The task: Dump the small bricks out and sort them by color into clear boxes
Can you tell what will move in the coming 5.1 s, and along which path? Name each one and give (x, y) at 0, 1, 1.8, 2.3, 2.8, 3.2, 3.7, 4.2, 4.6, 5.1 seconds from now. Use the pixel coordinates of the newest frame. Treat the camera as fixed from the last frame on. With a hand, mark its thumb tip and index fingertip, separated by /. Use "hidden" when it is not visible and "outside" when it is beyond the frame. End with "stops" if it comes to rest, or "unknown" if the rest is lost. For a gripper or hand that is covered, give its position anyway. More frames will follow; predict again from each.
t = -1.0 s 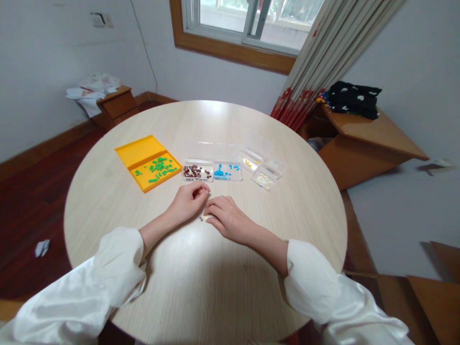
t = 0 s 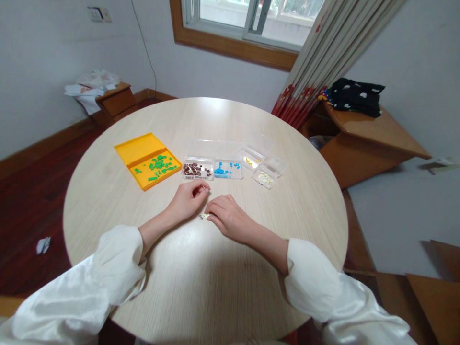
small cream brick: (207, 216) (220, 198) (218, 197) (219, 196) (217, 194) (217, 193) (218, 190) (270, 165) hidden hidden
left hand: (208, 190)/(209, 194) (223, 195)/(215, 207) (224, 196)/(217, 206) (226, 196)/(219, 204) (221, 194)/(218, 202) (219, 195)/(218, 203) (224, 194)/(220, 197) (210, 184)/(203, 197) (213, 177)/(196, 199) (211, 180)/(209, 182)
right hand: (207, 217)/(204, 217) (221, 198)/(216, 199) (219, 197)/(215, 198) (219, 194)/(216, 197) (217, 193)/(218, 194) (217, 195)/(220, 194) (218, 190)/(219, 191) (269, 164)/(268, 168) (281, 160)/(276, 163) (280, 162)/(275, 163)

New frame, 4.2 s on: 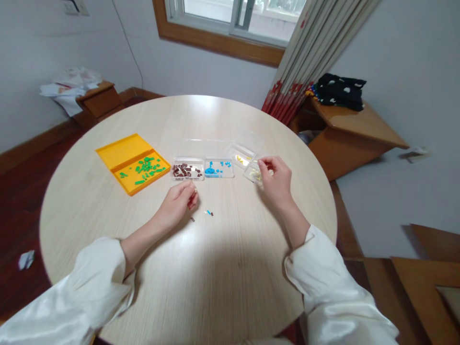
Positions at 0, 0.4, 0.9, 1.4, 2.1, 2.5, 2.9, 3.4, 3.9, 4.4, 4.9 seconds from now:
tiny cream brick: hidden hidden (193, 182) (194, 181) (208, 194) (217, 190) (266, 163) hidden hidden hidden hidden
small blue brick: (209, 212) (209, 212) (209, 212) (209, 212) (209, 212) (209, 212) hidden hidden hidden (209, 197) (210, 199)
left hand: (199, 186)/(192, 200) (200, 179)/(184, 202) (199, 181)/(198, 183) (198, 181)/(196, 184) (212, 196)/(206, 198) (210, 199)/(207, 203) (210, 211)/(214, 209) (210, 210)/(211, 211) (206, 201)/(207, 205) (210, 196)/(207, 198) (211, 198)/(210, 186)
right hand: (259, 162)/(257, 165) (270, 157)/(265, 160) (270, 159)/(264, 160) (266, 160)/(260, 161) (214, 196)/(204, 189) (223, 190)/(214, 191) (268, 160)/(267, 164) (274, 159)/(273, 163) (255, 166)/(255, 172) (211, 200)/(204, 193) (209, 199)/(206, 199)

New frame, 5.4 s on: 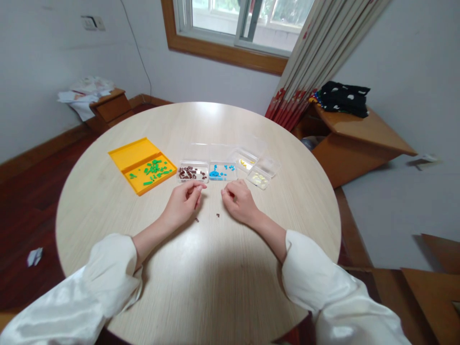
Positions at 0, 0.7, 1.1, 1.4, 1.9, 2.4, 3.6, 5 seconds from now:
small brown brick: (218, 216) (218, 216) (218, 216) (216, 214) (212, 197) (204, 169) hidden hidden
small brown brick: (197, 219) (197, 219) (197, 219) (197, 219) (197, 219) (197, 219) (200, 204) (197, 195)
left hand: (207, 187)/(206, 189) (198, 183)/(197, 180) (200, 182)/(197, 179) (200, 181)/(196, 179) (195, 177)/(190, 176) (178, 162)/(175, 176) (164, 158)/(160, 180) (163, 163)/(161, 182)
right hand: (222, 189)/(228, 201) (220, 179)/(220, 180) (216, 224)/(211, 214) (213, 215)/(215, 215) (212, 197)/(212, 199) (203, 179)/(197, 168) (197, 207)/(203, 206) (205, 199)/(199, 194)

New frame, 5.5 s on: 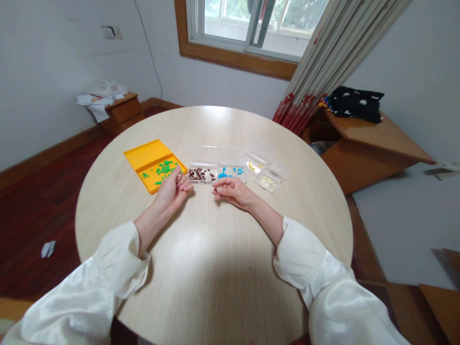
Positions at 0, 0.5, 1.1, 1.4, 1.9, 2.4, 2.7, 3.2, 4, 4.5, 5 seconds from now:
yellow plastic case with green bricks: (156, 167) (156, 167) (156, 167) (156, 167) (156, 167) (156, 167) (156, 167) (158, 165) (149, 183) (150, 198) (155, 197)
left hand: (179, 166)/(174, 181) (180, 164)/(175, 181) (197, 169)/(191, 182) (212, 184)/(204, 195) (209, 179)/(198, 196) (203, 173)/(191, 190) (194, 173)/(184, 189) (144, 164)/(129, 159) (125, 177)/(125, 163) (118, 187)/(121, 178) (156, 203)/(153, 186)
right hand: (217, 192)/(213, 187) (218, 183)/(216, 180) (215, 185)/(209, 176) (205, 197)/(203, 189) (251, 176)/(246, 177) (279, 173)/(273, 168) (274, 175)/(268, 172) (264, 183)/(257, 179) (251, 190)/(244, 186) (186, 185)/(183, 167) (186, 184)/(186, 165)

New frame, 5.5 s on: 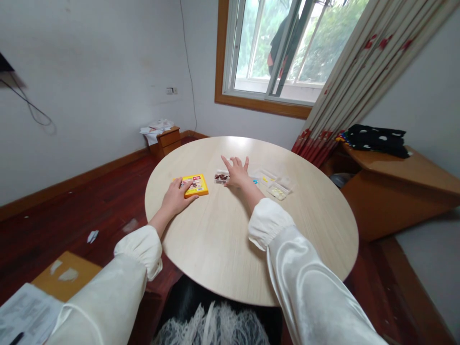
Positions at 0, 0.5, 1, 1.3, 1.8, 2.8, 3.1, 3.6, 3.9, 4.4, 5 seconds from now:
small clear box with yellow bricks: (267, 179) (267, 179) (267, 179) (267, 179) (267, 179) (265, 170) stops
right hand: (225, 185)/(223, 157) (227, 186)/(222, 176) (222, 188)/(223, 170) (245, 193)/(241, 159) (245, 191)/(244, 180) (273, 177)/(270, 165) (270, 181)/(266, 176) (267, 189)/(281, 163) (271, 193)/(274, 173) (272, 196)/(269, 185) (276, 191)/(280, 178)

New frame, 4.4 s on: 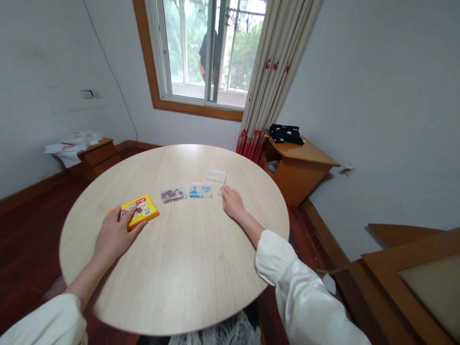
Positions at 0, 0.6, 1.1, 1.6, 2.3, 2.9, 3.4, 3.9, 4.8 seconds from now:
yellow plastic case with green bricks: (135, 212) (137, 213) (138, 213) (138, 212) (138, 213) (141, 212) (142, 212) (149, 212) (175, 208)
clear box with brown bricks: (174, 195) (174, 195) (174, 195) (174, 195) (174, 195) (171, 198) (171, 198) (191, 192) (175, 201)
clear box with blue bricks: (201, 192) (201, 192) (201, 192) (201, 192) (196, 182) (171, 192) (171, 193) (190, 187) (175, 195)
small clear box with yellow bricks: (216, 176) (216, 176) (214, 178) (211, 175) (199, 176) (171, 186) (171, 186) (191, 181) (174, 189)
small clear box with cream bricks: (224, 192) (226, 189) (211, 171) (206, 167) (192, 169) (164, 177) (162, 177) (180, 173) (158, 181)
left hand: (142, 220)/(135, 207) (143, 221)/(135, 208) (144, 221)/(136, 208) (145, 221)/(137, 208) (145, 222)/(137, 208) (147, 221)/(141, 207) (147, 221)/(142, 207) (154, 223)/(150, 206) (175, 213)/(166, 186)
right hand: (226, 199)/(221, 189) (228, 193)/(229, 180) (215, 177)/(212, 168) (210, 181)/(209, 166) (198, 187)/(194, 164) (179, 199)/(169, 176) (179, 199)/(167, 176) (194, 194)/(191, 169) (183, 204)/(172, 179)

